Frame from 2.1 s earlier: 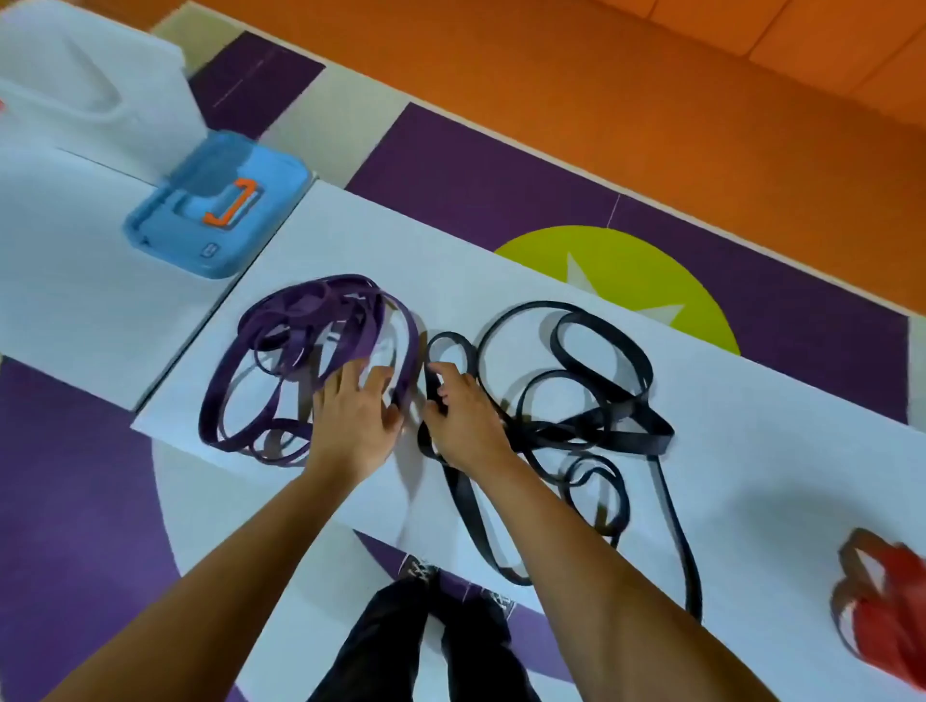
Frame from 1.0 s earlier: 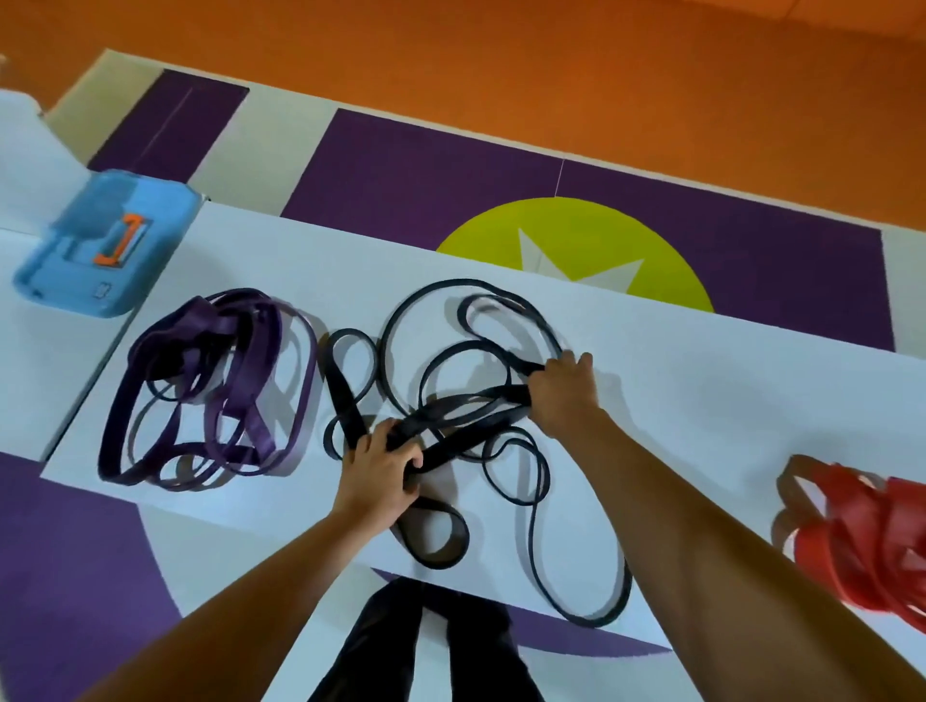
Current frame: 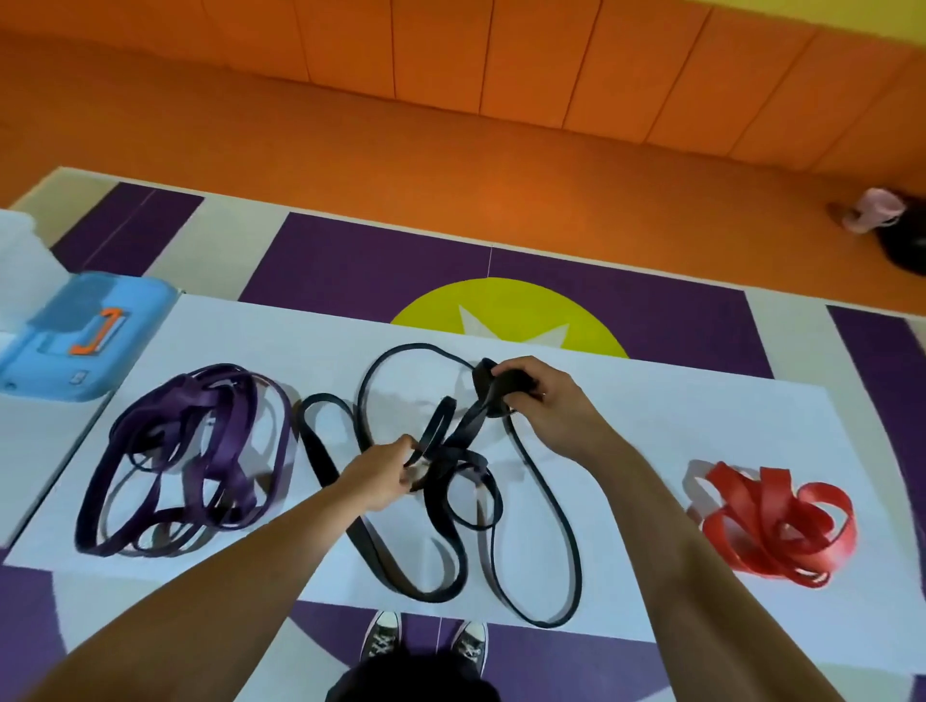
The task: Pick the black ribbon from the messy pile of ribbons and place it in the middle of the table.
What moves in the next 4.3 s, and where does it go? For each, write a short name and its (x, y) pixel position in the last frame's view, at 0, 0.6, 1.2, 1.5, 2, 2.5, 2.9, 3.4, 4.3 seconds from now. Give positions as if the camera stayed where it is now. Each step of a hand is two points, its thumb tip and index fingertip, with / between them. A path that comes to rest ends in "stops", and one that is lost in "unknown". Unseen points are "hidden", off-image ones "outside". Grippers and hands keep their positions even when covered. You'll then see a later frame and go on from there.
wide black ribbon: (412, 470) (418, 475) (418, 490) (418, 490) (418, 490) (418, 490) (426, 474) (437, 475) (531, 416)
thin black ribbon: (489, 470) (479, 471) (497, 462) (517, 460) (534, 430) (552, 455) (555, 442) (572, 437) (572, 473)
left hand: (411, 476)/(413, 446) (406, 478)/(412, 474) (444, 378)/(444, 371) (522, 282)/(529, 268) (458, 85)/(458, 55) (486, 408)/(489, 398) (513, 508)/(516, 482) (526, 496)/(521, 456) (498, 423)/(523, 416)
right hand: (512, 399)/(494, 376) (527, 448)/(531, 425) (507, 404)/(509, 377) (459, 363)/(487, 293) (543, 395)/(546, 435) (580, 340)/(581, 349) (605, 353)/(595, 364) (607, 374)/(601, 386) (606, 346)/(602, 357)

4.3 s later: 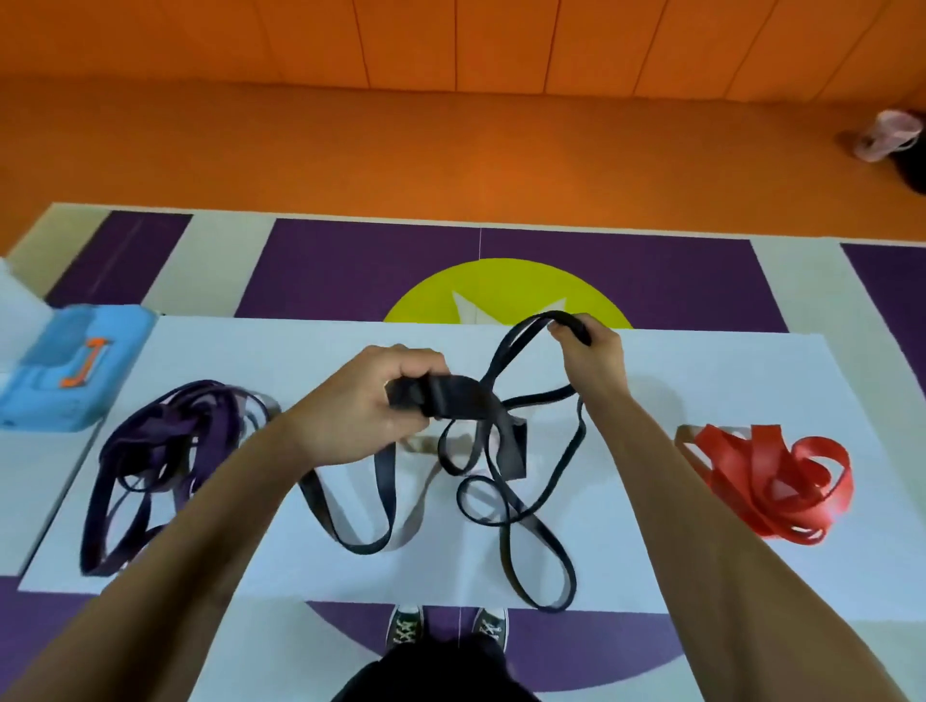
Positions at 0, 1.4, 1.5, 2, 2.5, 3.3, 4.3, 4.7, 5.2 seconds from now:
wide black ribbon: (427, 412) (381, 448) (386, 450) (376, 453) (378, 450) (391, 451) outside outside outside
thin black ribbon: (528, 456) (487, 414) (483, 433) (483, 439) (492, 437) (492, 446) (159, 446) outside outside
left hand: (424, 418)/(445, 409) (374, 448)/(381, 468) (375, 458)/(379, 487) (383, 491)/(341, 474) (403, 464)/(346, 456) (390, 505)/(383, 497) outside outside outside
right hand: (556, 322)/(554, 334) (540, 323)/(526, 351) (533, 368)/(527, 394) (498, 444)/(510, 432) (448, 462)/(506, 430) (498, 480)/(504, 458) (151, 502)/(134, 493) outside outside

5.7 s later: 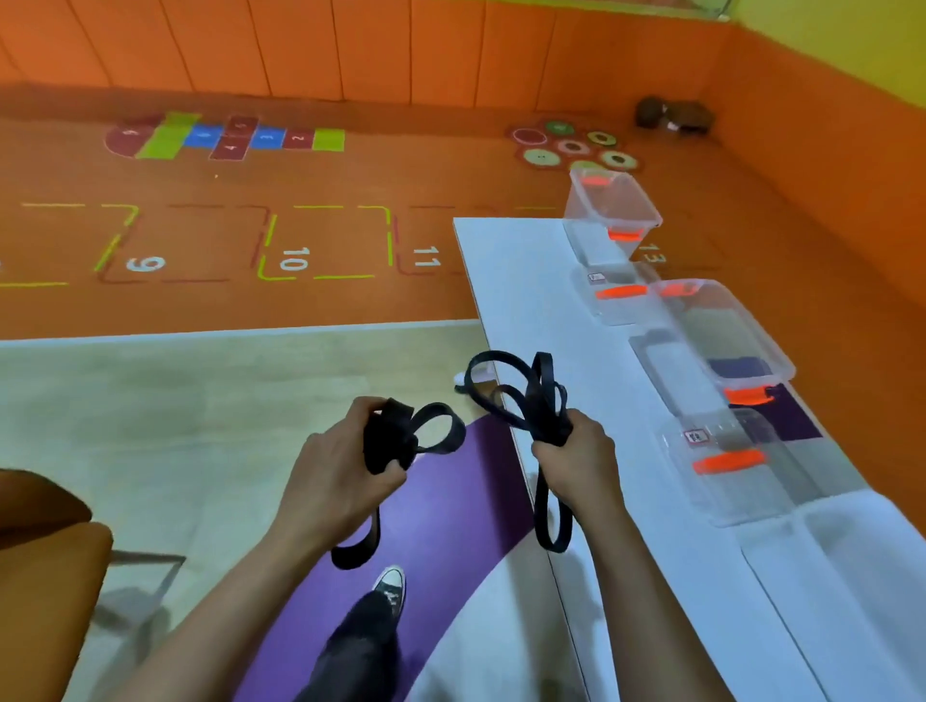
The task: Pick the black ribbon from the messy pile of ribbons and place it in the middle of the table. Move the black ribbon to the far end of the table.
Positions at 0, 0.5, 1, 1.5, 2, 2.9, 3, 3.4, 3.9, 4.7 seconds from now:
wide black ribbon: (394, 441) (461, 201) (513, 141) (522, 204) (519, 211) (510, 201) (510, 201) hidden hidden hidden
thin black ribbon: (538, 412) (555, 300) (558, 254) (552, 269) (546, 271) (544, 270) (544, 270) (544, 270) hidden hidden
left hand: (400, 460)/(393, 406) (457, 227)/(470, 183) (513, 157)/(520, 138) (507, 223)/(525, 210) (523, 225)/(526, 219) (550, 243)/(563, 244) (556, 257)/(572, 256) (539, 358)/(570, 372) outside outside
right hand: (545, 444)/(547, 441) (544, 299)/(549, 297) (550, 240)/(555, 239) (541, 246)/(553, 250) (526, 242)/(561, 254) (547, 265)/(572, 270) (551, 283)/(580, 289) (533, 420)/(569, 442) outside outside

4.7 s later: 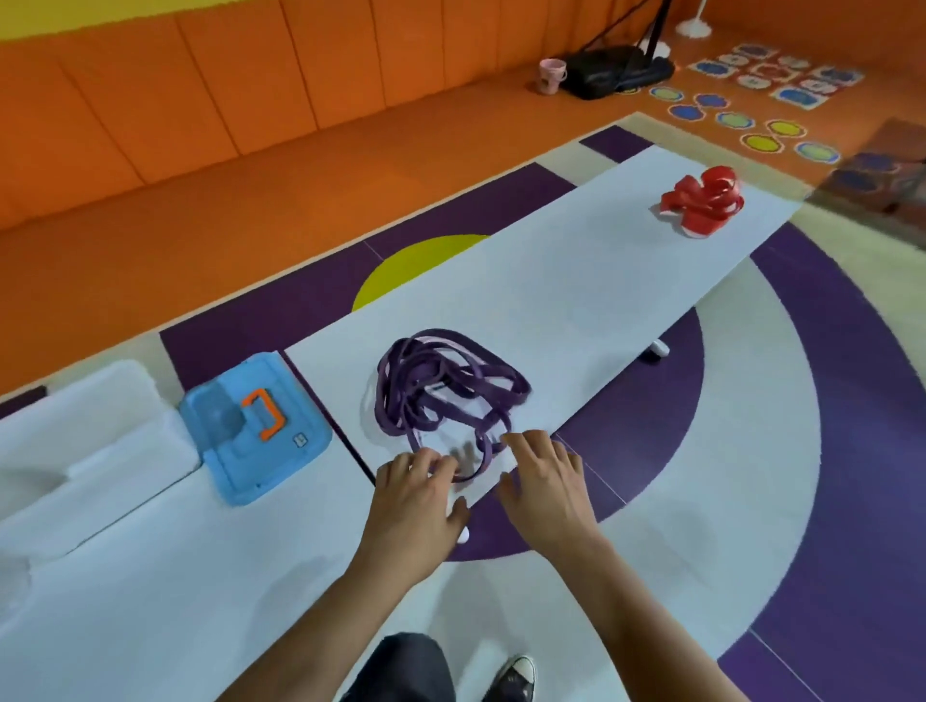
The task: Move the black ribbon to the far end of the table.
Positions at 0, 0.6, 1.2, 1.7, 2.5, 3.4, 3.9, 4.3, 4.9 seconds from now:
purple ribbon bundle: (446, 391) (432, 386) (432, 391) (453, 394) (467, 395) (446, 348) (462, 363) (470, 351) (457, 363)
left hand: (467, 496)/(460, 467) (425, 404)/(371, 386) (420, 403)/(393, 413) (448, 415)/(427, 420) (466, 397)/(448, 419) (359, 373)/(361, 391) (433, 411)/(406, 443) (495, 376)/(439, 350) (499, 377)/(474, 365)
right hand: (507, 480)/(508, 441) (460, 379)/(475, 328) (466, 371)/(459, 324) (492, 340)/(479, 331) (485, 393)/(439, 358) (509, 241)/(514, 231) (560, 170)/(556, 167) (521, 210)/(517, 201) (520, 189)/(521, 180)

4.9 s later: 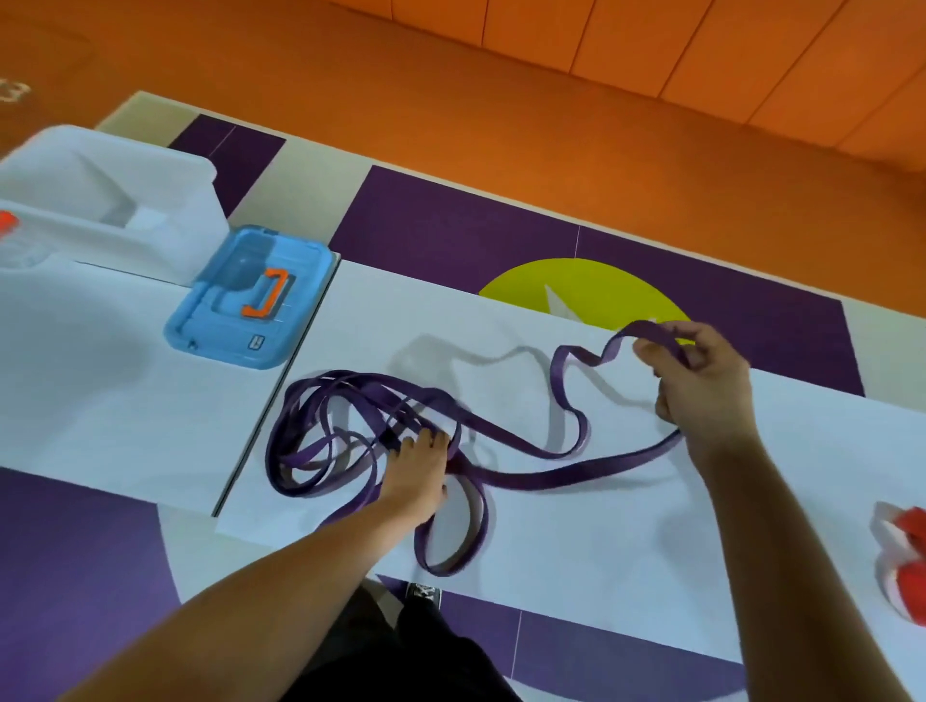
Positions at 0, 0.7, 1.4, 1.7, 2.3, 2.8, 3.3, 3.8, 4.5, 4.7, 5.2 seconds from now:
purple ribbon bundle: (412, 427) (498, 401) (483, 418) (467, 438) (444, 459) (426, 429) (182, 365) outside outside outside outside
left hand: (442, 481)/(439, 442) (558, 307)/(547, 300) (409, 380)/(397, 361) (375, 382)/(331, 348) (341, 496)/(329, 483) (298, 452)/(321, 413) outside outside outside outside outside
right hand: (640, 341)/(653, 332) (560, 331)/(537, 299) (538, 370)/(547, 353) (503, 427)/(511, 409) (399, 514)/(457, 460) (458, 464)/(465, 439) (213, 372)/(210, 343) outside outside outside outside

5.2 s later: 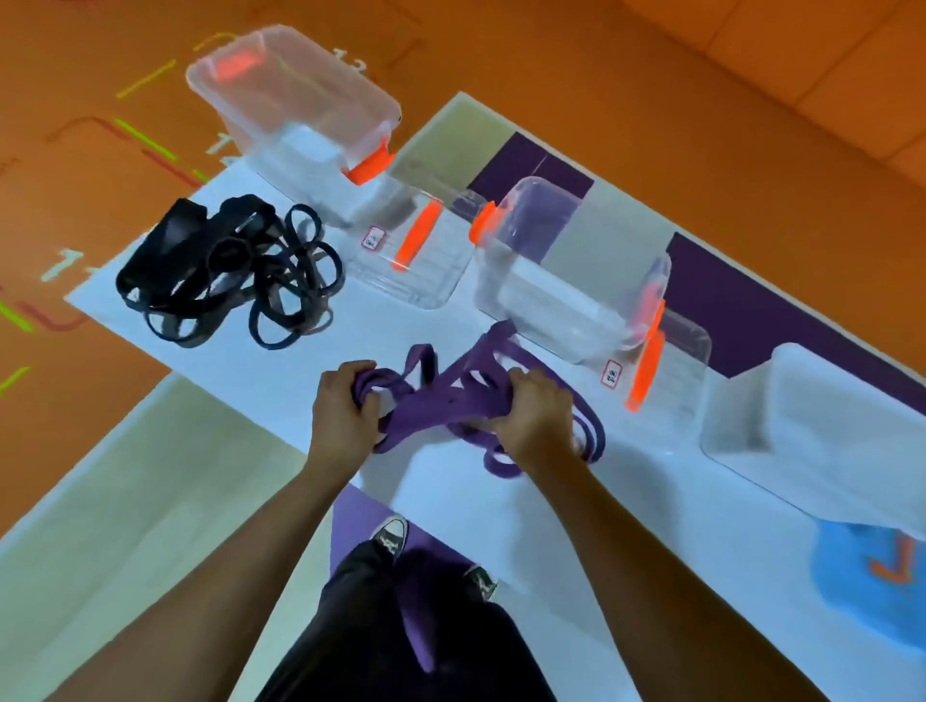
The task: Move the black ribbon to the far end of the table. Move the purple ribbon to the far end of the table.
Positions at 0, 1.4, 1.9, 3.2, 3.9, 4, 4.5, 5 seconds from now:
left hand: (366, 396)/(370, 369) (702, 631)/(720, 599) outside outside outside outside outside outside
right hand: (480, 413)/(506, 392) (762, 665)/(790, 629) outside outside outside outside outside outside

